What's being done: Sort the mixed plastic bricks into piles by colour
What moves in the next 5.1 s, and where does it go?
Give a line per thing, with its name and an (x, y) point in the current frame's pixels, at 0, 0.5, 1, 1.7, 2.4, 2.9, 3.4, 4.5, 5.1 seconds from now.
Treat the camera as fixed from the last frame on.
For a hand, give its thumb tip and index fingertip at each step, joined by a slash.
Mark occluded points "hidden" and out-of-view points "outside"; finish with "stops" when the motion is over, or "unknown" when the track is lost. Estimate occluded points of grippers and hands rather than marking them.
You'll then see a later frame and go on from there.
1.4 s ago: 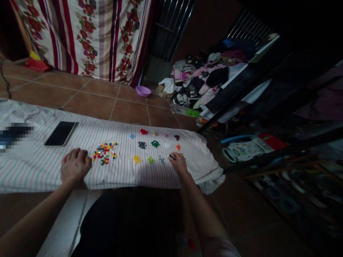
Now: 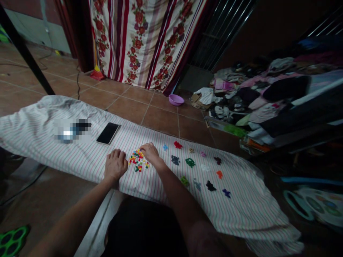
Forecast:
small dark grey brick: (140, 149) (142, 147) (146, 148) (163, 155) (175, 159) (175, 159) (173, 158) hidden hidden
right hand: (142, 149)/(139, 151) (144, 148)/(140, 147) (148, 146)/(146, 147) (163, 156)/(163, 154) (176, 161)/(174, 159) (177, 162)/(174, 159) (175, 160)/(171, 157) (146, 152)/(144, 152) (147, 150)/(145, 151)

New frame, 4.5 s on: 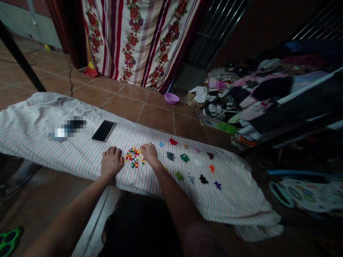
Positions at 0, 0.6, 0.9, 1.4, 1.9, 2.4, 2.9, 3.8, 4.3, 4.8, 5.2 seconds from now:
small dark grey brick: (141, 148) (141, 147) (145, 148) (156, 152) (174, 156) (174, 155) (170, 153) hidden hidden hidden hidden
right hand: (142, 149)/(140, 149) (143, 147)/(141, 148) (146, 147)/(144, 147) (157, 153)/(156, 152) (176, 158)/(172, 156) (178, 159)/(172, 155) (175, 158)/(168, 152) (167, 153)/(160, 152) (142, 154)/(142, 154) (144, 155)/(143, 155) (145, 154)/(144, 154)

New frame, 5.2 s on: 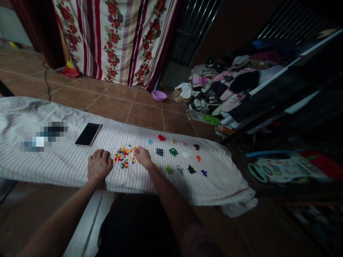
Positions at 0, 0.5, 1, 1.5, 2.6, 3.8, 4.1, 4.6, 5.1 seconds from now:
small tan brick: (134, 150) (139, 149) (165, 142) (178, 143) hidden hidden hidden hidden hidden
right hand: (135, 153)/(134, 153) (141, 153)/(138, 150) (166, 144)/(164, 143) (178, 144)/(178, 143) unknown

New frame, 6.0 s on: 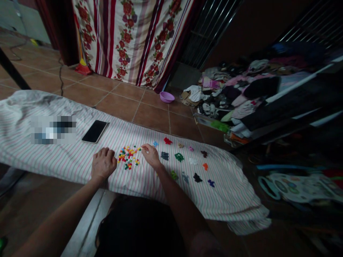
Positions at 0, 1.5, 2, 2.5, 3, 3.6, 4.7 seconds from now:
left hand: (113, 157)/(114, 154) (113, 157)/(113, 154) (112, 149)/(112, 149) (111, 150)/(112, 151) (112, 151)/(113, 151) (113, 153)/(112, 151) (113, 154)/(113, 153)
right hand: (143, 150)/(141, 148) (167, 151)/(164, 150) (147, 164)/(143, 165) stops

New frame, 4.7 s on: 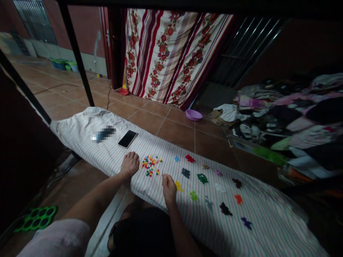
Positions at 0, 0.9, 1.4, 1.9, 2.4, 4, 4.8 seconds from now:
small red brick: hidden hidden hidden (158, 170) (159, 171) (161, 169) (175, 163)
right hand: (165, 176)/(162, 177) (165, 177)/(161, 177) (162, 174)/(160, 170) (161, 172)/(157, 170) (160, 176)/(158, 169) (162, 169)/(160, 169) (173, 162)/(174, 162)

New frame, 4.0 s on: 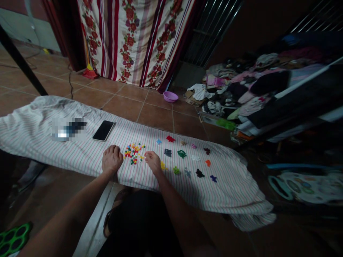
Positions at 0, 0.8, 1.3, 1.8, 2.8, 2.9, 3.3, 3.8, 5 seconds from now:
small red brick: (145, 154) (158, 145) (172, 141) (172, 139) hidden hidden hidden hidden hidden
right hand: (146, 154)/(144, 154) (156, 145)/(157, 145) (173, 142)/(171, 140) (173, 140)/(171, 138) (158, 144)/(153, 143) (152, 147)/(148, 145) (146, 153)/(141, 150) (140, 152)/(136, 148) (145, 153)/(140, 150)

